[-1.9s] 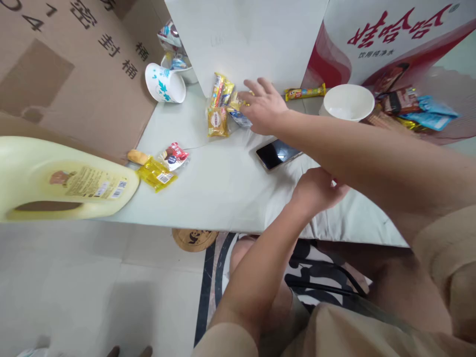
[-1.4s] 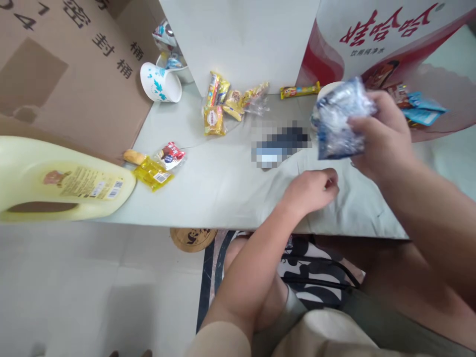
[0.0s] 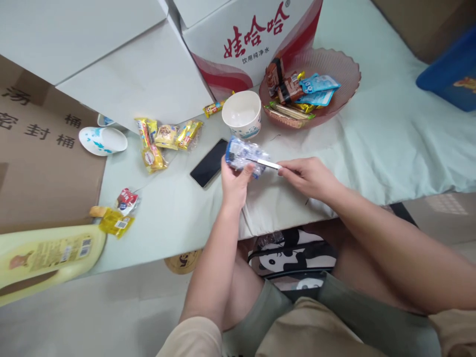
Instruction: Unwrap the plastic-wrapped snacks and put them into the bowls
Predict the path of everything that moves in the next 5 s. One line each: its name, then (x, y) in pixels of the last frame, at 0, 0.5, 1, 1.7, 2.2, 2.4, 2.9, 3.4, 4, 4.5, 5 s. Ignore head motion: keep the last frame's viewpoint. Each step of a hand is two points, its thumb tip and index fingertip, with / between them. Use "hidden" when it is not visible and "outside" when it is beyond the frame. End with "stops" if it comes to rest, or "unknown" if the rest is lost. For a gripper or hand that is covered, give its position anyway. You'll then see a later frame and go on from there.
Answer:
blue snack packets: (247, 157) (254, 172) (256, 179) (260, 175) (258, 169) (256, 169) (253, 177) (255, 190) (256, 190) (263, 200) (263, 194)
clear plastic wrap: (247, 157) (252, 171) (246, 174) (259, 177) (261, 168) (259, 168) (250, 184) (255, 199) (254, 198) (273, 206) (260, 208)
white utility knife: (277, 167) (304, 155) stops
left hand: (251, 159)/(236, 150) (257, 175)/(239, 158) (227, 167)/(222, 168) (224, 172)/(222, 174) (236, 180)/(236, 176) (234, 180)/(235, 180) (238, 207)/(240, 200) (232, 205)/(233, 199) (225, 188)/(223, 190) (235, 173)/(234, 187) (225, 166)/(227, 183)
right hand: (279, 170)/(274, 177) (289, 168)/(276, 156) (274, 179)/(268, 177) (298, 157)/(297, 160) (290, 173)/(285, 153) (280, 163)/(276, 130) (281, 184)/(278, 184) (296, 207)/(294, 209) (286, 199)/(280, 197) (265, 219)/(256, 217) (265, 201)/(266, 180)

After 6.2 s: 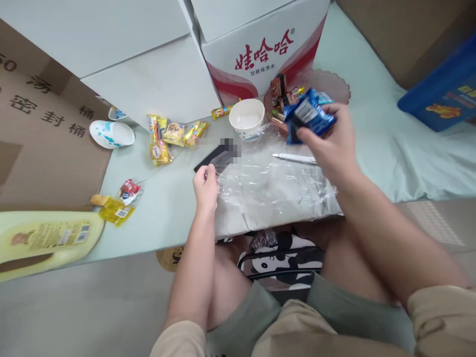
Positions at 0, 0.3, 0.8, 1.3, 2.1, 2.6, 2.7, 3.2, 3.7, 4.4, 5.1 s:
blue snack packets: (309, 115) (313, 102) stops
clear plastic wrap: (271, 188) (268, 180) (252, 192) (251, 194) (257, 173) (260, 172) (259, 172) (246, 168) (248, 181) (266, 170) (269, 173)
left hand: (212, 163)/(214, 176) (227, 166)/(225, 179) (221, 162)/(218, 171) (215, 163)/(212, 176) (212, 165)/(207, 175) (208, 160)/(209, 169) (208, 160)/(208, 169) (183, 155)/(193, 167) (189, 157)/(191, 170) (234, 180)/(221, 162) (225, 171)/(228, 176)
right hand: (295, 135)/(312, 107) (284, 170)/(275, 162) (275, 189)/(267, 176) (279, 160)/(288, 162) (297, 144)/(300, 151) (308, 139)/(302, 146) (305, 140)/(299, 147) (275, 167)/(278, 158) (283, 180)/(286, 184) (299, 147)/(301, 154) (303, 151)/(304, 158)

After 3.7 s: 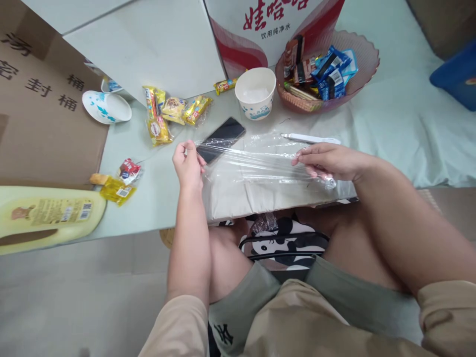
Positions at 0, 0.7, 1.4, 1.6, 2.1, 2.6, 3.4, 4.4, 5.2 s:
clear plastic wrap: (253, 162) (273, 150) (276, 153) (270, 150) (273, 152) (267, 151) (245, 167) (273, 155) (259, 168)
left hand: (190, 132)/(191, 148) (238, 160)/(224, 141) (229, 148)/(232, 156) (247, 157)/(240, 158) (229, 157)/(223, 157) (229, 162)/(223, 155) (206, 163)/(190, 146) (223, 158)/(225, 166) (214, 159)/(213, 170)
right hand: (291, 161)/(294, 166) (313, 123)/(315, 132) (316, 129)/(317, 136) (309, 134)/(305, 141) (321, 122)/(323, 132) (308, 150)/(314, 132) (294, 180)/(290, 185) (318, 133)/(325, 126) (300, 152)/(303, 143)

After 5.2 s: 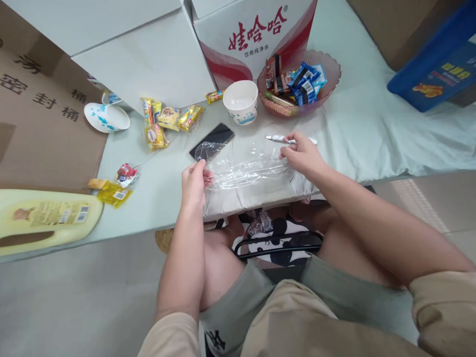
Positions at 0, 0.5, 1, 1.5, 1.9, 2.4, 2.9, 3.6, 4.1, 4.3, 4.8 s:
clear plastic wrap: (245, 167) (256, 166) (254, 172) (256, 193) (259, 189) (248, 152) (256, 173) (250, 148) (250, 159) (250, 159) (257, 131)
left hand: (204, 159)/(203, 169) (220, 176)/(218, 185) (224, 189)/(217, 196) (222, 173)/(218, 175) (242, 163)/(233, 166) (242, 152)/(242, 152) (231, 148)/(231, 163) (246, 158)/(241, 158) (232, 156)/(232, 157) (236, 159)/(234, 160) (255, 144)/(245, 136)
right hand: (280, 151)/(283, 143) (288, 145)/(286, 139) (285, 152)/(287, 142) (280, 193)/(268, 174) (262, 186)/(261, 181) (256, 151)/(255, 146) (270, 161)/(264, 167) (261, 144)/(262, 127) (264, 146)/(260, 147) (261, 149)/(261, 148) (261, 141)/(264, 139)

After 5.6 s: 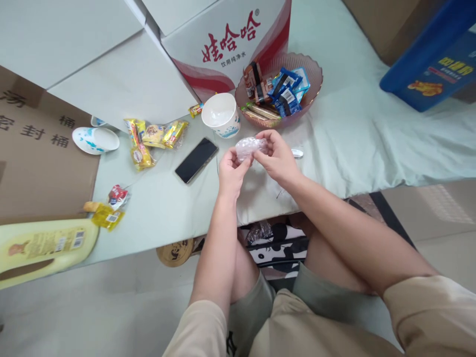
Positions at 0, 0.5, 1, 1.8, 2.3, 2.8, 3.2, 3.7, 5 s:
clear plastic wrap: (250, 148) (222, 107) (221, 108) (219, 112) stops
white utility knife: (294, 153) (294, 153) (294, 153) (294, 153) (294, 153) (294, 153) (274, 153) (257, 146) (251, 166)
yellow snack sticks: (174, 134) (174, 134) (174, 134) (174, 134) (177, 132) (161, 132) (231, 170) (239, 155) (235, 169)
clear plastic wrap: (175, 135) (175, 135) (175, 135) (175, 135) (178, 133) (161, 129) (231, 170) (239, 155) (235, 169)
left hand: (251, 155)/(240, 152) (221, 113)/(215, 108) (217, 105)/(218, 103) (202, 164)/(203, 155) (179, 145)/(174, 133) (147, 133)/(157, 130) (230, 182)/(223, 171) (241, 175)/(229, 160) (239, 176)/(229, 173)
right hand: (250, 154)/(254, 142) (239, 159)/(238, 161) (227, 156)/(226, 160) (227, 171)/(224, 175) (227, 168)/(222, 172) (234, 168)/(229, 170) (272, 161)/(266, 152) (243, 150)/(249, 149) (243, 171)/(245, 171)

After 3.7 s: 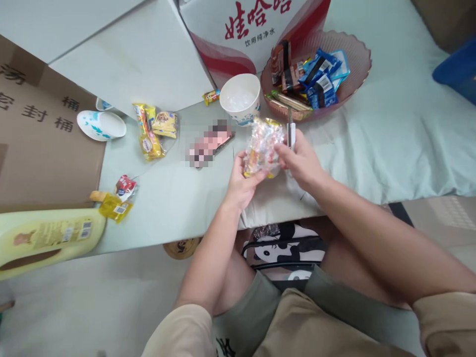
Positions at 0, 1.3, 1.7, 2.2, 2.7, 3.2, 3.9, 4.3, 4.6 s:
white utility knife: (291, 139) (284, 162) (285, 158) (268, 167) (294, 158) (294, 162) (296, 171) stops
yellow snack sticks: (265, 148) (261, 166) (236, 158) (245, 160) (244, 162) (259, 172) (258, 170) (259, 173) (257, 179)
clear plastic wrap: (265, 148) (261, 166) (236, 158) (245, 160) (244, 162) (259, 169) (250, 167) (259, 171) (249, 177)
left hand: (269, 171)/(251, 153) (269, 172)/(252, 168) (242, 156)/(225, 160) (252, 162)/(234, 162) (249, 160)/(215, 144) (242, 159)/(230, 156) (216, 160)/(212, 160) (231, 176)/(229, 172) (213, 162)/(214, 166)
right hand: (271, 142)/(275, 142) (267, 167)/(269, 166) (276, 161)/(271, 150) (263, 169)/(262, 166) (287, 159)/(280, 145) (293, 157)/(287, 159) (290, 159)/(288, 143) (287, 167)/(277, 154) (288, 167)/(276, 167)

